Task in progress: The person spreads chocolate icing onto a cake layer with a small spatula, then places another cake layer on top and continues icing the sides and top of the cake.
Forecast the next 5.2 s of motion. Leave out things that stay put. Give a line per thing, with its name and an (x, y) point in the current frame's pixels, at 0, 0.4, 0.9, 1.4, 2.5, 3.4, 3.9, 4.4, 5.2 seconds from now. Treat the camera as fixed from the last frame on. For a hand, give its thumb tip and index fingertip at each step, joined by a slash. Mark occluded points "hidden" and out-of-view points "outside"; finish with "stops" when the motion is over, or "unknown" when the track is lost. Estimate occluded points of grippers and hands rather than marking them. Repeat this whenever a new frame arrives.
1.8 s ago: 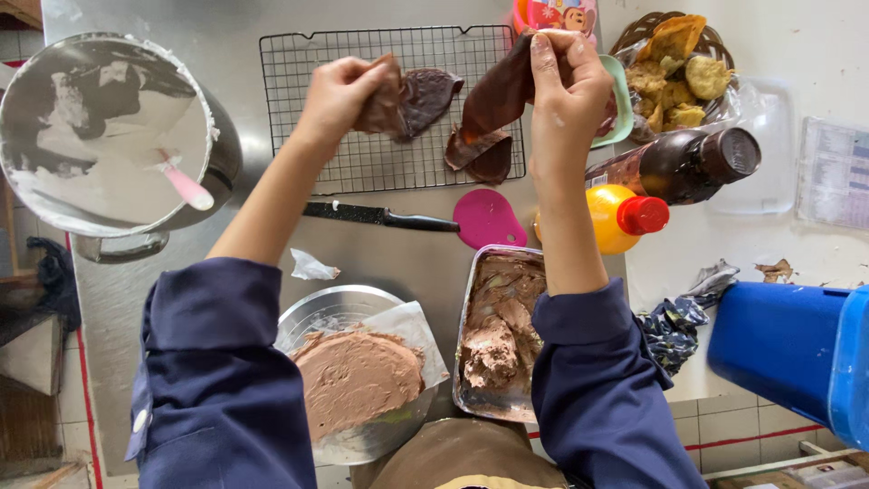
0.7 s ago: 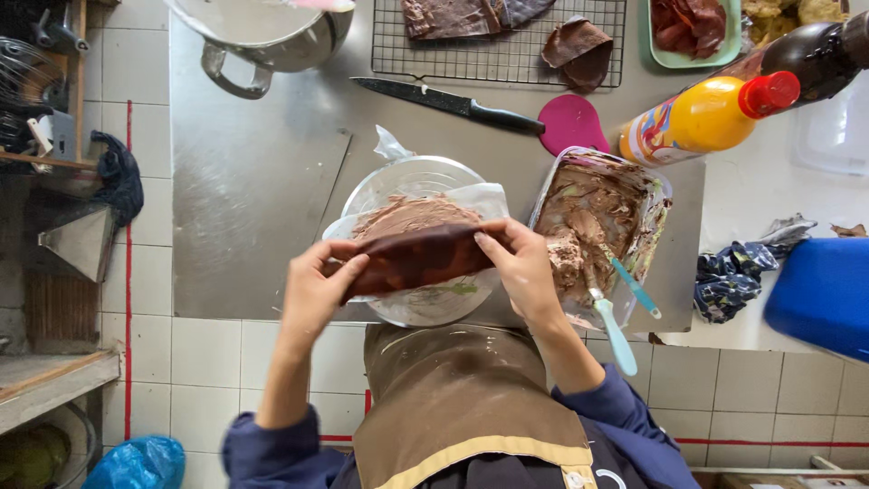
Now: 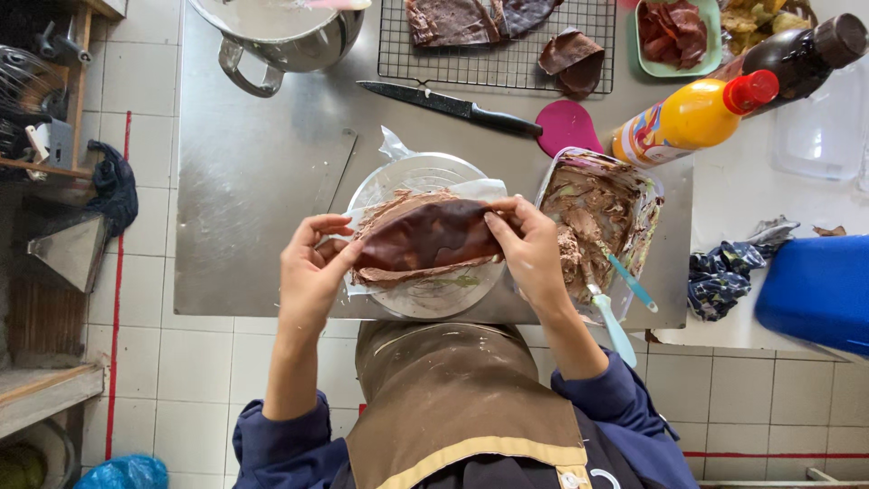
dark half-round chocolate cake layer: (426, 236) (413, 218) (422, 244) (422, 245) (431, 239) (431, 258) stops
thin teal-handled spatula: (615, 264) (615, 264) (615, 264) (615, 264) (615, 264) (646, 280) (612, 315) (604, 320) (655, 275)
left hand: (357, 245)/(346, 221) (344, 229)/(331, 207) (354, 261)/(345, 240) (354, 261)/(342, 240) (438, 261)/(417, 216) (572, 332)/(544, 273) (578, 329)/(550, 271) (575, 328)/(548, 272) (467, 368)/(461, 347)
right hand: (489, 219)/(484, 211) (472, 201)/(471, 195) (478, 229)/(485, 221) (479, 239)/(502, 222) (462, 270)/(470, 228) (670, 306)/(668, 290) (627, 340)/(622, 322) (616, 340)/(601, 330) (661, 299)/(657, 287)

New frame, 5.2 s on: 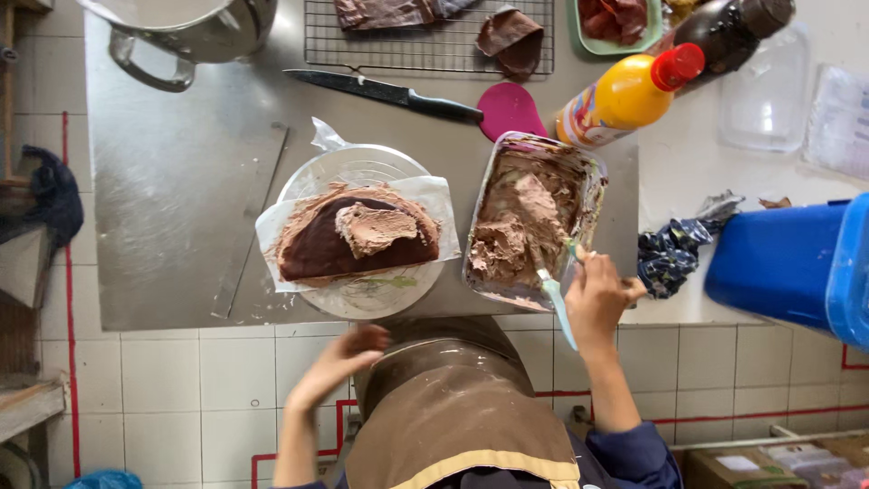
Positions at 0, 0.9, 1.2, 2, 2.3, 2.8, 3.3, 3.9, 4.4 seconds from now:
dark half-round chocolate cake layer: (350, 242) (357, 236) (343, 237) (334, 239) stops
iced cake base on parchment paper: (354, 234) (357, 229) (344, 231) (333, 233) stops
round metal cake turntable: (360, 231) (362, 225) (351, 223) (336, 225) stops
thin teal-handled spatula: (569, 242) (547, 259) stops
icing spatula with pale mint handle: (550, 287) (542, 321) (409, 262) (375, 300) (392, 277) (385, 287) (409, 264) (392, 289) (414, 272)
left hand: (381, 348)/(384, 329) (230, 264)/(298, 259) (212, 256)/(283, 246) (222, 265)/(287, 253) (221, 264)/(286, 252) (221, 265)/(285, 254) (215, 262)/(285, 253) (229, 269)/(291, 259) (237, 272)/(297, 264)
right hand: (576, 266)/(571, 254) (538, 337)/(523, 332) (397, 283)/(401, 257) (361, 314)/(365, 299) (374, 295)/(380, 277) (359, 313)/(364, 289) (386, 286)/(390, 270) (368, 313)/(372, 290) (394, 296)/(403, 279)

